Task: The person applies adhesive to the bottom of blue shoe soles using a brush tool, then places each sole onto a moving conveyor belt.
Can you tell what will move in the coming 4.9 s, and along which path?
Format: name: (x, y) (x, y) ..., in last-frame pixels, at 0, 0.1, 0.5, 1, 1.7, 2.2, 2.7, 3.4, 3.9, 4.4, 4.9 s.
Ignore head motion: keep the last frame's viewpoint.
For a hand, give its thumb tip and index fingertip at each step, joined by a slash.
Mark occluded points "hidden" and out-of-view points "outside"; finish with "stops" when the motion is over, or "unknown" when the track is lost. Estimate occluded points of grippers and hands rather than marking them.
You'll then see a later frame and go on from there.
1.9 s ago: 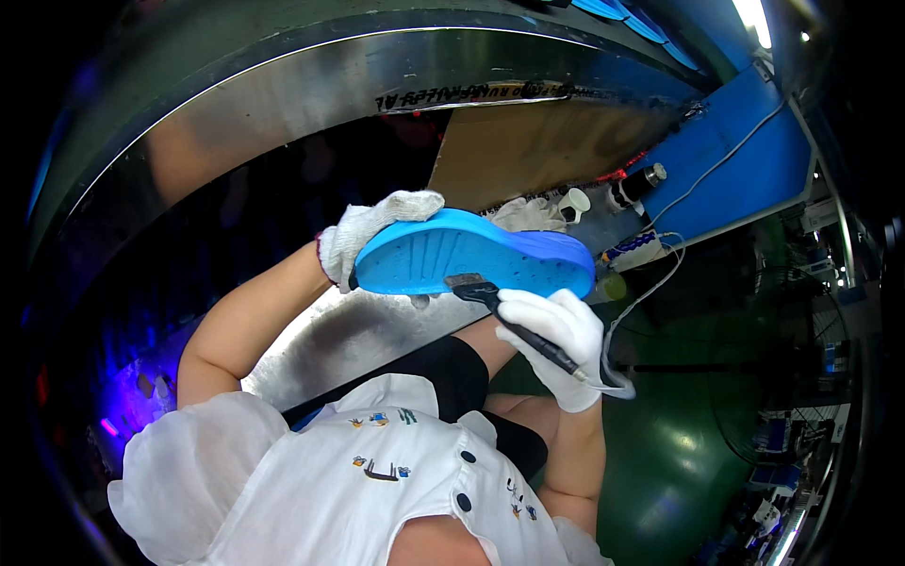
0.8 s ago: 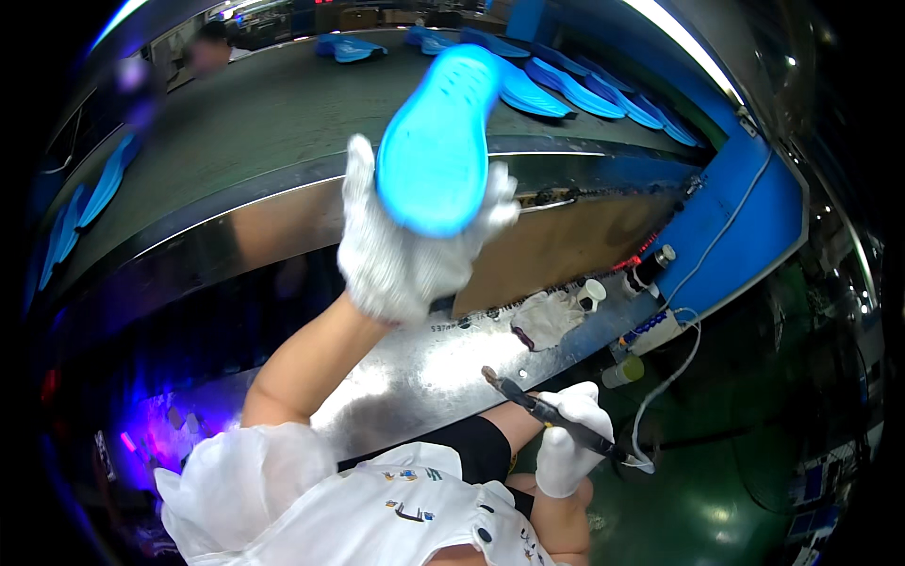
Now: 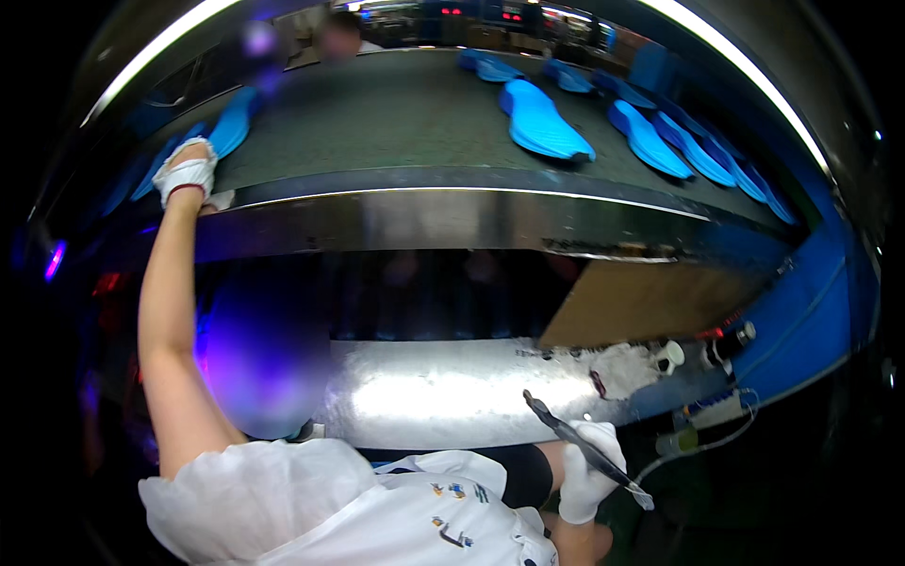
black adhesive brush with tube: (577, 441) (588, 441) (599, 444) (604, 439) (545, 428) (534, 436) (546, 438) (552, 441) (557, 446) (571, 451) (602, 449)
blue shoe sole: (229, 127) (238, 127) (414, 223) (525, 389) (550, 374) (561, 373) (558, 368) (575, 402) (574, 412) (574, 402) (574, 380)
left hand: (200, 153)/(197, 156) (233, 140)/(229, 137) (393, 355)/(401, 352) (489, 372)/(491, 371) (509, 356)/(549, 384) (511, 360)/(558, 387) (512, 346)/(561, 378) (565, 355)/(587, 379) (566, 378)/(577, 391) (580, 362)/(591, 378) (578, 332)/(579, 362)
right hand: (561, 442)/(574, 430) (572, 442)/(585, 430) (586, 443)/(600, 432) (601, 438)/(607, 433) (539, 423)/(548, 416) (527, 431)/(538, 418) (536, 435)/(548, 427) (536, 440)/(543, 428) (540, 451)/(548, 432) (567, 458)/(567, 436) (593, 459)/(603, 433)

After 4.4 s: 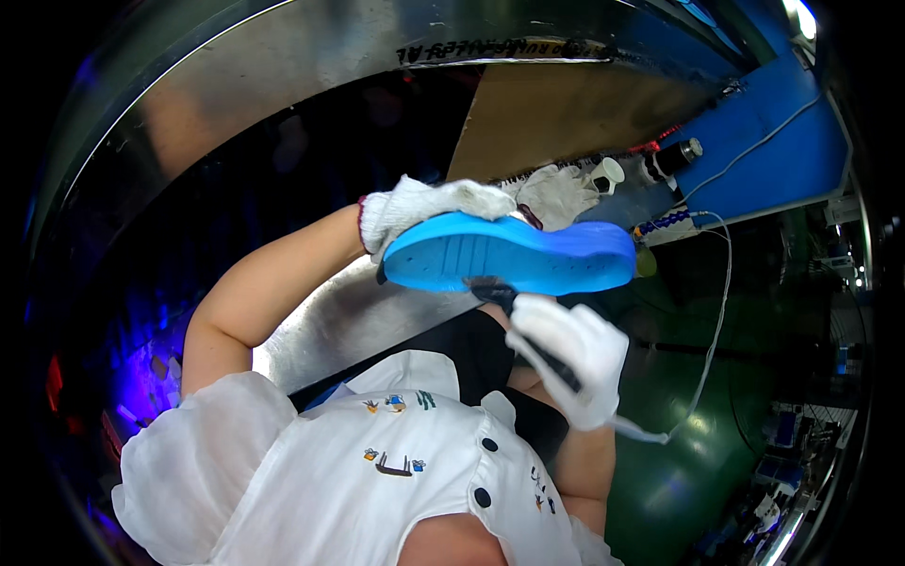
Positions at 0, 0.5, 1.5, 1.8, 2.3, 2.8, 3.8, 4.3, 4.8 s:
black adhesive brush with tube: (529, 334) (568, 322) (557, 333) (534, 331) (556, 317) (569, 304) (500, 279) (521, 292) (511, 297)
blue shoe sole: (509, 258) (500, 230) outside outside outside outside hidden hidden hidden
blue shoe sole: hidden hidden hidden hidden hidden (420, 254) (468, 255) (457, 236) (456, 217)
left hand: (504, 211)/(523, 224) (489, 172)/(501, 209) unknown
right hand: (526, 341)/(518, 319) (559, 334)/(564, 304) (537, 335)/(558, 317) (513, 334)/(529, 315) (553, 328)/(559, 305) (564, 304)/(570, 295) (481, 286)/(494, 269) (484, 305)/(501, 287) (485, 301)/(501, 287)

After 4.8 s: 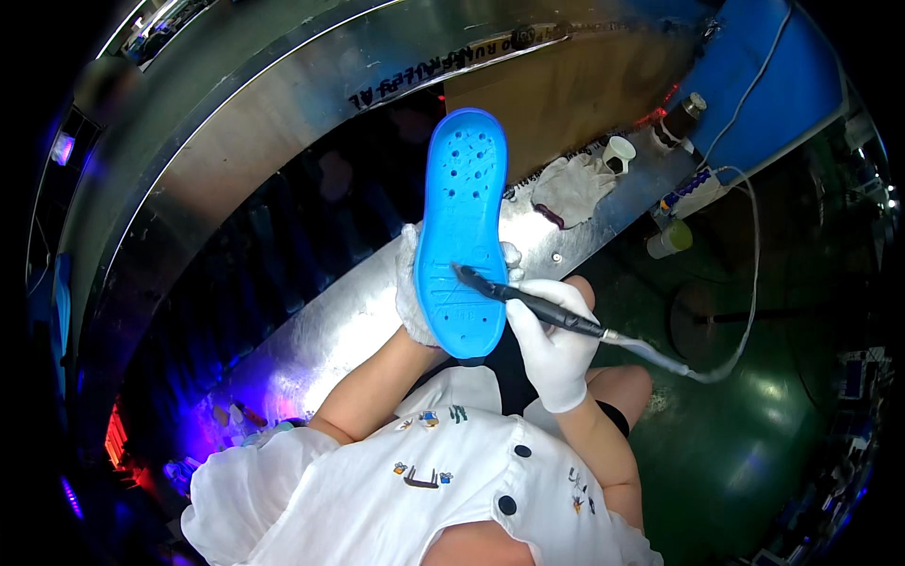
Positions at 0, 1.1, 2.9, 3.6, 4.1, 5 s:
black adhesive brush with tube: (529, 301) (499, 346) (496, 342) (485, 363) (482, 347) (485, 379)
blue shoe sole: (461, 233) (506, 251) (519, 253) (513, 255) (514, 276) (506, 288)
left hand: (400, 227)/(488, 227) (471, 193)/(515, 246) (487, 199)/(553, 243) (480, 199)/(545, 242) (511, 228)/(533, 239) (499, 226)/(523, 231)
right hand: (504, 309)/(517, 293) (486, 356)/(484, 340) (481, 347)/(489, 328) (475, 365)/(475, 349) (477, 361)/(472, 340) (483, 386)/(470, 372)

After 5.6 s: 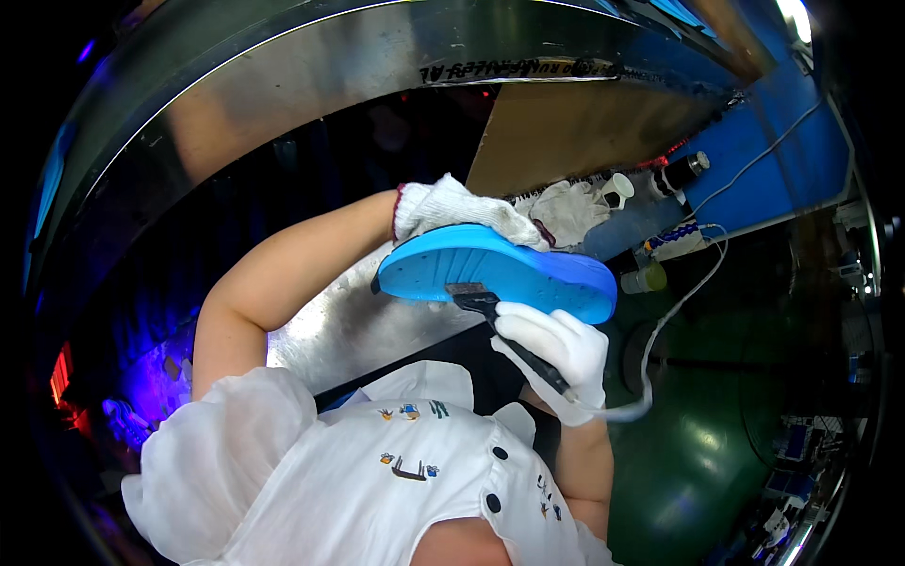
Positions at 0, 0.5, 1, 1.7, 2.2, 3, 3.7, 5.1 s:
black adhesive brush with tube: (512, 337) (548, 338) (584, 356) (563, 325) (497, 315) (565, 309) (531, 295) (528, 295)
blue shoe sole: (495, 275) (486, 251) (433, 20) outside stops
blue shoe sole: hidden hidden hidden hidden (202, 185) (419, 236) (477, 264) (446, 233)
left hand: (522, 230)/(535, 245) (490, 206)/(501, 218) (427, 9)/(525, 51) outside unknown
right hand: (511, 350)/(501, 325) (542, 340)/(540, 324) (554, 390)/(584, 354) (562, 336)/(570, 313) (483, 326)/(489, 302) (552, 307)/(563, 295) (527, 294)/(530, 289) (514, 294)/(527, 283)

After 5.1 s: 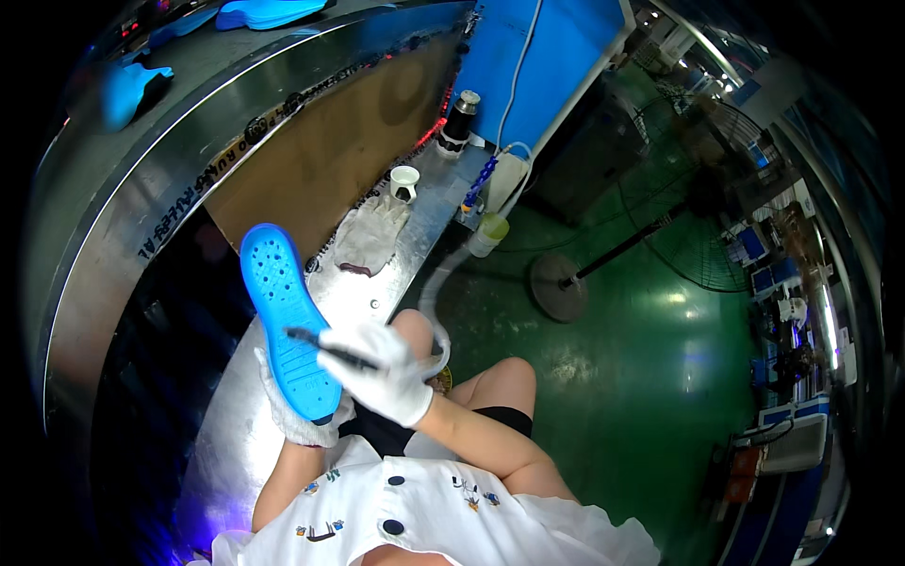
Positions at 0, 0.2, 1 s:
black adhesive brush with tube: (337, 352) (355, 350) (350, 367)
left hand: (256, 352)/(300, 327) (253, 342)/(314, 323) (243, 337)/(314, 309)
right hand: (327, 359)/(326, 345) (325, 379)/(325, 366) (334, 375)/(332, 362)

